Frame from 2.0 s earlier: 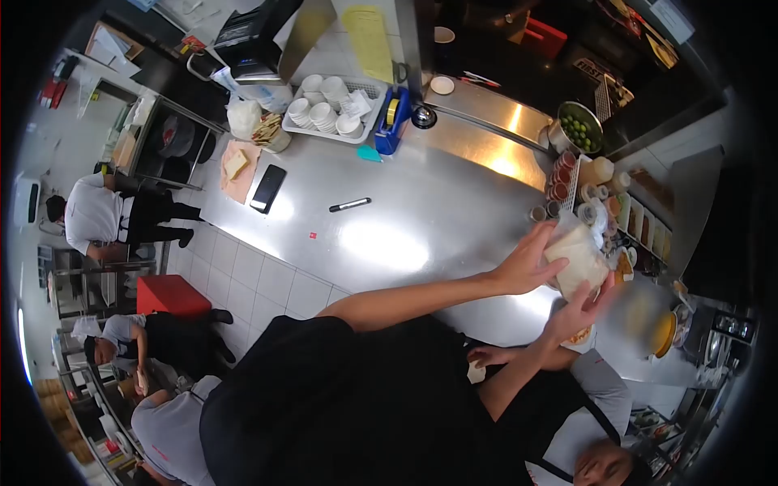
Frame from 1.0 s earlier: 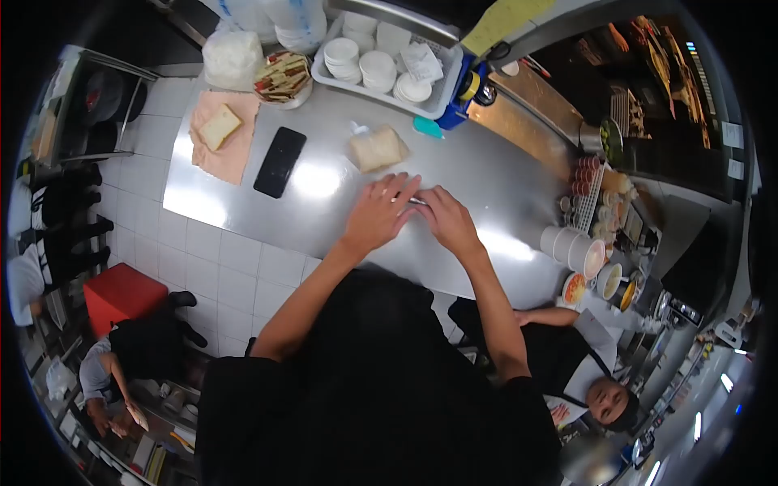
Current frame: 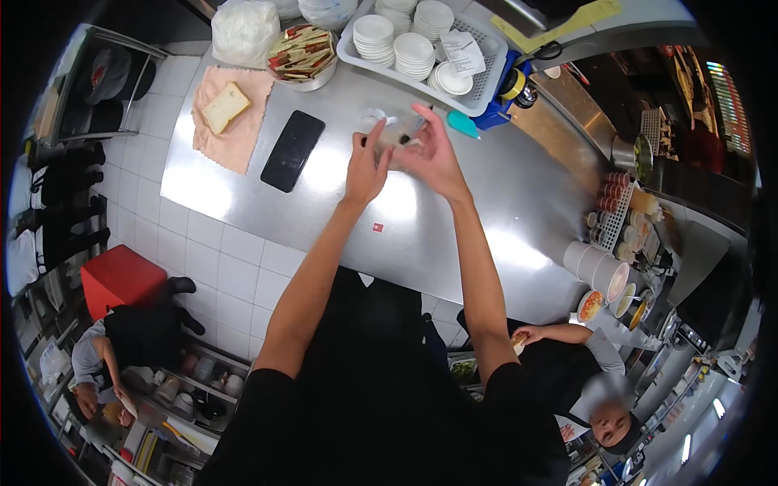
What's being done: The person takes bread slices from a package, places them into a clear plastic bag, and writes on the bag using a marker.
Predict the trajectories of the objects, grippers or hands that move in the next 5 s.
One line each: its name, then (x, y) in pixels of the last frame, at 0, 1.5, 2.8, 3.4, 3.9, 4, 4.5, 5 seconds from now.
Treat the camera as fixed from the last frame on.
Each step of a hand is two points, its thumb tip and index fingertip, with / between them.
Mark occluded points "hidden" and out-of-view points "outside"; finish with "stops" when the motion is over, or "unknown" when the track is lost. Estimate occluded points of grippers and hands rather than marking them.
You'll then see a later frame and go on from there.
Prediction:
clear plastic bag of bread: (396, 134) (394, 151) stops
left hand: (389, 150)/(382, 123) (394, 165)/(393, 136) (409, 166)/(400, 134) (398, 167)/(395, 135) stops
right hand: (400, 148)/(412, 115) (395, 132)/(406, 136) (414, 126)/(406, 121) (409, 134)/(409, 136) (397, 135)/(405, 138) (395, 139)/(404, 140) (399, 138)/(406, 141) (401, 136)/(409, 137)

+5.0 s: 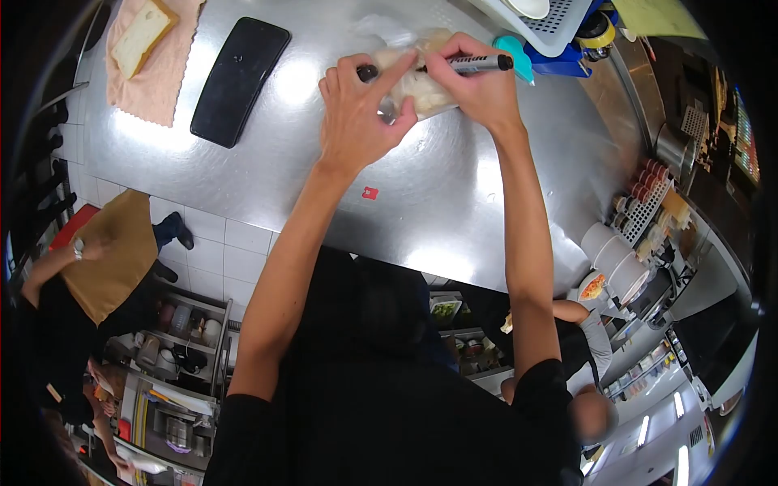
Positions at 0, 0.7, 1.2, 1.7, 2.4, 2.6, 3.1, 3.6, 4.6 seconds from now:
clear plastic bag of bread: (416, 80) (421, 80) (435, 77) (437, 79) (437, 79) (437, 79) (437, 79) (429, 72) (648, 301)
black and silver marker: (468, 66) (478, 56) (601, 69) (682, 118) (534, 311) (551, 298) (595, 160) hidden hidden
black marker cap: (367, 72) (368, 73) (361, 76) (319, 101) (432, 274) (454, 305) (541, 184) hidden hidden
left hand: (406, 104)/(416, 60) (406, 104)/(419, 59) (399, 103)/(404, 53) (346, 102)/(346, 47) (430, 307)/(451, 262) (435, 329)/(430, 313) (506, 200)/(499, 159) (418, 80)/(373, 56) (612, 325)/(616, 291)
right hand: (428, 59)/(440, 63) (440, 50)/(453, 57) (525, 8)/(541, 6) (658, 41)/(638, 44) (537, 352)/(509, 331) (525, 333)/(471, 328) (597, 163)/(539, 149) (646, 52)/(644, 49) (652, 330)/(653, 312)

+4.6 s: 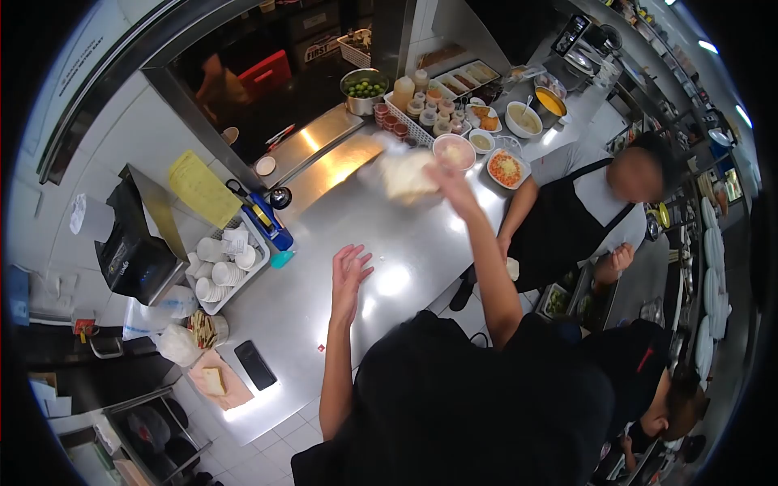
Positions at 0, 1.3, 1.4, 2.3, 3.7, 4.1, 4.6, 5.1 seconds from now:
slice of white bread: (214, 380) (214, 380) (214, 380) (205, 382) outside outside outside outside
left hand: (356, 260)/(352, 247) (374, 450)/(376, 448) (374, 460)/(374, 457) (392, 442)/(393, 436) outside outside outside outside
right hand: (427, 168)/(427, 160) (233, 390)/(232, 382) (220, 376)/(219, 370) (211, 402)/(209, 395) outside outside outside outside

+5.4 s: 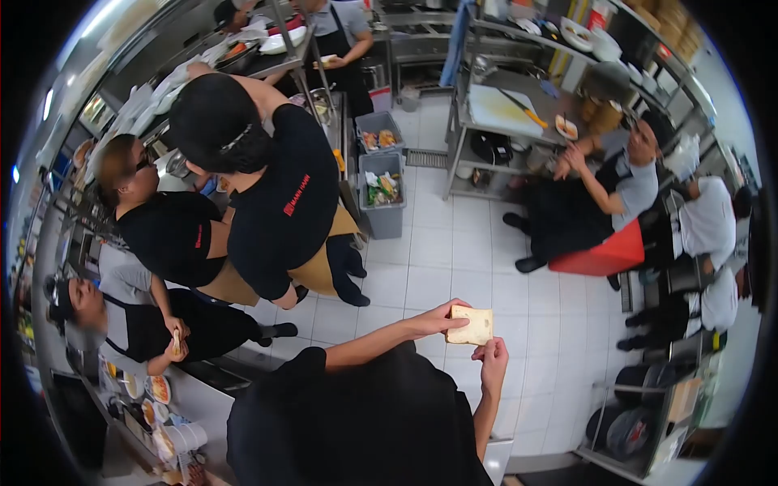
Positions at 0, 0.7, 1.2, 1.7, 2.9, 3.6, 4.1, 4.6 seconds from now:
slice of white bread: (469, 326) (404, 285) (445, 332) (446, 346) (439, 358) (493, 357) (482, 352) (479, 350)
left hand: (468, 321)/(472, 311) (396, 283)/(396, 273) (405, 369)/(401, 361) (428, 383)/(424, 375) (388, 420)/(379, 418) (392, 426)/(390, 426) stops
right hand: (492, 338)/(484, 344) (431, 281)/(422, 287) (455, 318)/(446, 319) (452, 326)/(443, 329) (443, 359)/(441, 357) (493, 356)/(493, 359) (480, 354)/(481, 354) (478, 352)/(475, 353)

